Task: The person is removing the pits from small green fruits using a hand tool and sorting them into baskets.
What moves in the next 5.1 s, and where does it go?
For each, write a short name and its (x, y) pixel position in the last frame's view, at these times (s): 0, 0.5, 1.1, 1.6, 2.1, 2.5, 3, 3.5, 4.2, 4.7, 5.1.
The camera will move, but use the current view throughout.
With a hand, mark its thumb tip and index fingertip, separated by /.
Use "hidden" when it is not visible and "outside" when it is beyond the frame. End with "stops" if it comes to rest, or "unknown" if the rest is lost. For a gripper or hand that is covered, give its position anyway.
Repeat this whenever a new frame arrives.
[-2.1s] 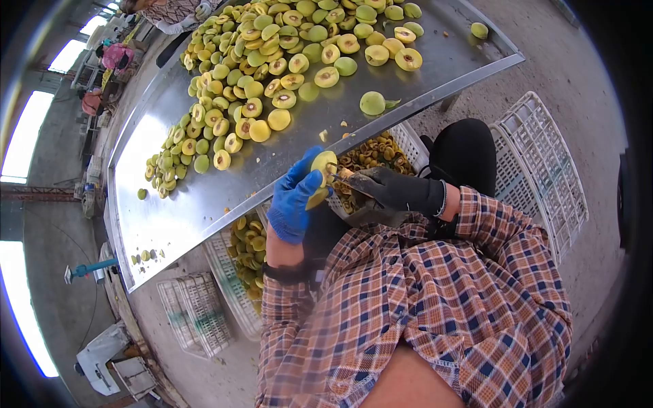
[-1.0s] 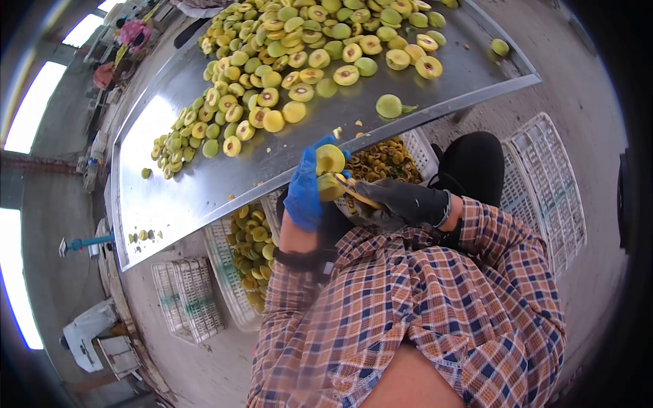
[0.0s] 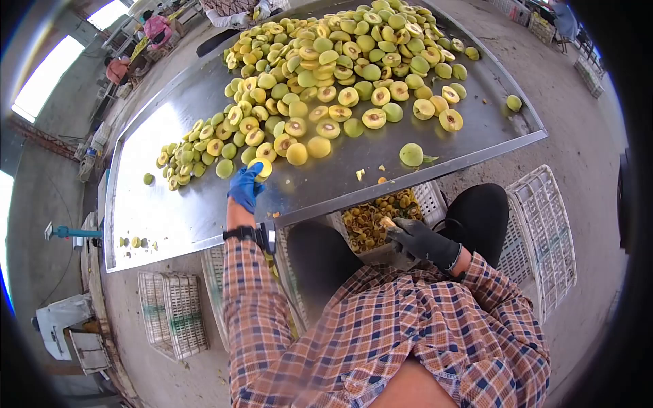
wooden-handled pitting tool: (389, 224) (362, 215) (371, 228) (362, 231) (367, 230) (386, 203) (374, 196) (374, 201) (382, 208) (374, 219) (375, 233)
yellow-green fruit half: (260, 167) (336, 205) (355, 221) (350, 210) (354, 193) (335, 195) (317, 196) (352, 216) (356, 225) (354, 236) (353, 230)
yellow-green fruit half: (297, 154) (297, 154) (297, 154) (297, 154) (297, 154) (294, 156) (325, 169) (357, 188) (365, 197) (362, 206) (370, 199)
left hand: (262, 165)/(258, 164) (323, 193)/(335, 177) (351, 200)/(365, 197) (323, 189)/(357, 185) (347, 169)/(359, 190) (297, 156)/(286, 139) (301, 156)/(324, 157) (343, 181)/(355, 172) (357, 191)/(365, 178) (347, 190)/(363, 193) (365, 187)/(379, 194)
right hand: (391, 229)/(392, 232) (368, 222)/(359, 221) (377, 240)/(373, 231) (370, 231)/(366, 250) (371, 233)/(364, 254) (393, 207)/(385, 214) (389, 203)/(378, 211) (380, 206)/(370, 220) (385, 224)/(376, 213) (380, 221)/(373, 232) (384, 224)/(382, 253)

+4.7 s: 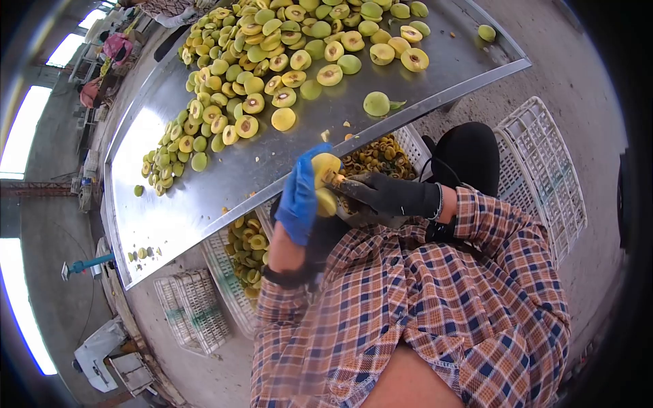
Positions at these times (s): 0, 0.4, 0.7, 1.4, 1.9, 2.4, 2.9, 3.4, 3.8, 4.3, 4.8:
wooden-handled pitting tool: (339, 181) (340, 197) (374, 178) (366, 180) (360, 157) (342, 157) (342, 167) (343, 189) (355, 177) (350, 156) (342, 151)
yellow-green fruit half: (324, 202) (316, 197) (268, 214) hidden hidden hidden hidden hidden hidden hidden hidden
yellow-green fruit half: (325, 169) (326, 161) (253, 189) hidden hidden hidden hidden hidden hidden hidden hidden
yellow-green fruit half: (284, 119) (284, 119) (284, 119) (284, 119) (291, 118) (325, 144) (329, 147) (330, 155) (260, 149) (263, 151) (313, 177)
yellow-green fruit half: (246, 126) (246, 126) (246, 126) (246, 126) (246, 126) (246, 126) (246, 126) (246, 126) (246, 126) (265, 128) (322, 141)
left hand: (303, 155)/(324, 155) (314, 149)/(338, 153) (234, 177)/(264, 164) (238, 164)/(240, 156) (269, 104)/(287, 101) (333, 146)/(332, 127) (305, 129)/(328, 124) (302, 120)/(337, 139) (244, 123)/(255, 121) (265, 129)/(253, 123) (310, 153)/(314, 131)
right hand: (343, 182)/(343, 195) (348, 185)/(353, 217) (364, 180)/(361, 194) (370, 166)/(369, 179) (369, 151)/(362, 174) (347, 166)/(339, 178) (351, 163)/(354, 191) (351, 173)/(346, 207) (361, 165)/(352, 180) (360, 166)/(352, 167) (347, 167)/(339, 151)

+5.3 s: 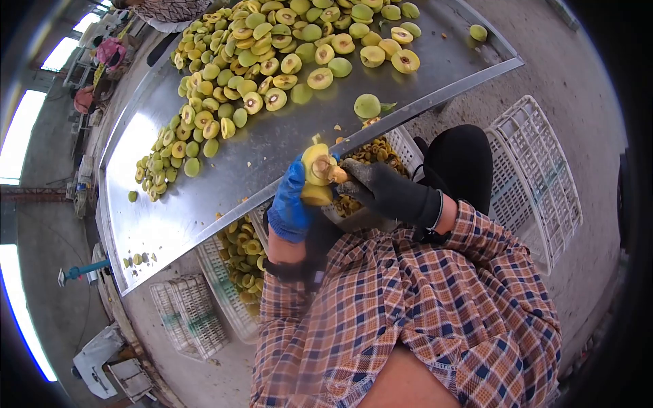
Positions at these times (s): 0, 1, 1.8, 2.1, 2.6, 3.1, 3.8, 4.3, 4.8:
wooden-handled pitting tool: (336, 173) (344, 176) (333, 192) (342, 210) (365, 184) (368, 179) (349, 175) (329, 166) (327, 177)
yellow-green fruit half: (316, 194) (313, 205) (315, 206) (274, 239) (237, 269) hidden hidden hidden hidden
yellow-green fruit half: (318, 164) (318, 174) (317, 175) (338, 179) (218, 260) hidden hidden hidden hidden
yellow-green fruit half: hidden hidden hidden hidden hidden hidden hidden (255, 135) (303, 163)
yellow-green fruit half: hidden hidden hidden hidden hidden hidden (289, 120) (322, 133) (322, 133)
left hand: (295, 163)/(321, 150) (297, 161)/(318, 157) (289, 158)/(324, 164) (323, 171)/(332, 167) (203, 257)/(219, 240) (175, 210)/(179, 205) (261, 145)/(253, 133) (231, 133)/(240, 122) (310, 159)/(307, 138)
right hand: (348, 187)/(343, 170) (354, 184)/(351, 172) (338, 207)/(327, 193) (342, 206)/(343, 229) (364, 193)/(363, 189) (376, 186)/(372, 182) (358, 188)/(361, 183) (339, 185)/(333, 180) (331, 197)/(321, 186)

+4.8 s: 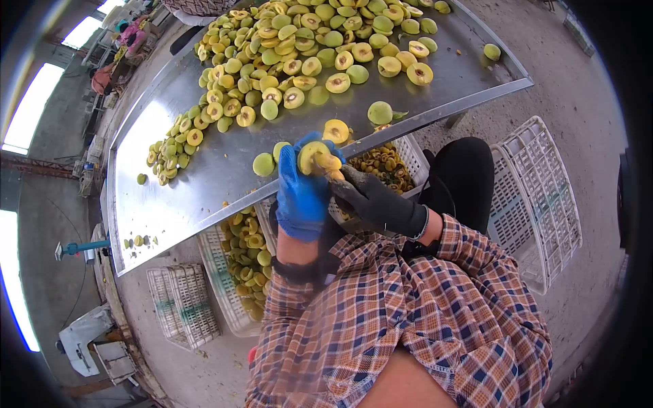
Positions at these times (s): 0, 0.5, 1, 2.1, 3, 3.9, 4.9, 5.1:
wooden-handled pitting tool: (335, 174) (332, 182) (352, 181) (358, 158) (356, 192) (360, 176) (327, 176) (328, 183)
yellow-green fruit half: (313, 158) (319, 166) (298, 143) (321, 160) hidden hidden hidden hidden
yellow-green fruit half: (336, 132) (336, 132) (336, 132) (345, 139) (358, 166) hidden hidden hidden
yellow-green fruit half: (264, 164) (264, 164) (264, 164) (264, 164) (264, 164) (264, 164) (313, 166) (313, 169)
left hand: (320, 155)/(320, 135) (292, 147)/(320, 142) (278, 118)/(296, 117) (341, 143)/(329, 131) (352, 152)/(359, 146) (225, 196)/(225, 188) (318, 157)/(324, 148) (300, 155)/(317, 146)
right hand: (337, 193)/(329, 183) (334, 192)/(326, 187) (349, 192)/(344, 198) (355, 164)/(347, 163) (365, 181)/(370, 214) (368, 186)/(360, 173) (333, 193)/(325, 193) (334, 187)/(329, 203)

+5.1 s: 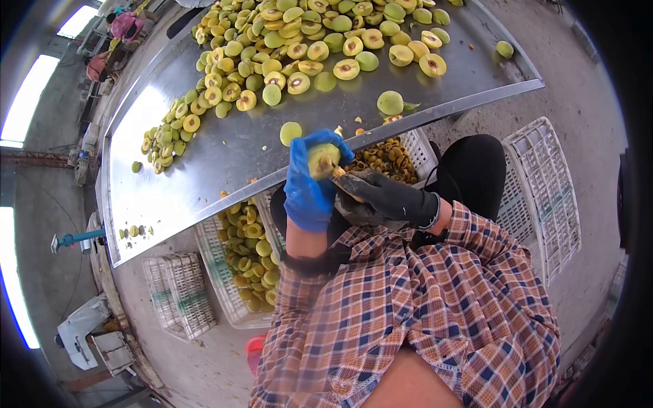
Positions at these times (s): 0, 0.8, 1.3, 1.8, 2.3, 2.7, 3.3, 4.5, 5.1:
wooden-handled pitting tool: (339, 174) (370, 171) (344, 150) (355, 179) (356, 179) (363, 180) (386, 169) (386, 150) (348, 146)
yellow-green fruit half: (291, 134) (291, 134) (316, 133) (336, 156) (344, 160) (337, 138) (272, 175) hidden hidden
yellow-green fruit half: (323, 160) (310, 162) (303, 164) (323, 183) (325, 189) (328, 174) (276, 204) hidden hidden
yellow-green fruit half: hidden hidden hidden hidden hidden hidden hidden (303, 89) (329, 137)
yellow-green fruit half: hidden hidden hidden hidden hidden hidden hidden (307, 115) (289, 135)
left hand: (312, 144)/(328, 135) (280, 128)/(279, 122) (295, 131)/(305, 114) (314, 155)/(327, 132) (321, 149)/(340, 138) (319, 135)/(343, 124) (259, 178)/(266, 161) (309, 91)/(301, 82) (337, 133)/(336, 115)
right hand: (345, 180)/(339, 196) (370, 178)/(357, 184) (354, 159)/(341, 166) (356, 164)/(354, 191) (366, 163)/(369, 200) (371, 162)/(363, 197) (376, 177)/(375, 172) (390, 174)/(386, 165) (353, 155)/(343, 163)

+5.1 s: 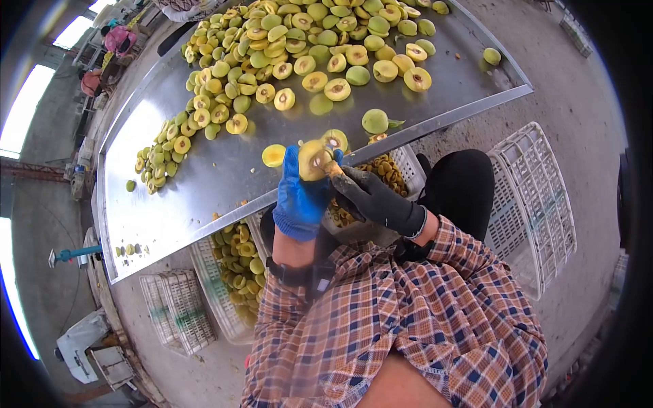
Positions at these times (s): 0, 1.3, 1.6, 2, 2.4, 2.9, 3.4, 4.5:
wooden-handled pitting tool: (333, 169) (336, 206) (337, 217) (364, 194) (370, 192) (364, 189) (335, 170) (339, 199)
yellow-green fruit half: (314, 160) (328, 192) (329, 187) (247, 228) (191, 258) hidden hidden hidden
yellow-green fruit half: (273, 156) (273, 156) (273, 156) (276, 157) (182, 245) hidden hidden hidden
yellow-green fruit half: (237, 124) (237, 124) (237, 124) (237, 124) (237, 124) (237, 124) (287, 148) (323, 187)
left hand: (321, 157)/(320, 138) (298, 162)/(337, 167) (309, 150)/(337, 165) (279, 145)/(268, 132) (174, 237)/(169, 227) (217, 139)/(216, 135) (262, 131)/(280, 127) (291, 169)/(323, 154)
right hand: (337, 177)/(328, 185) (345, 207)/(337, 222) (346, 205)/(339, 232) (367, 194)/(360, 205) (373, 206)/(362, 194) (373, 192)/(365, 196) (345, 189)/(338, 185) (347, 203)/(334, 211)

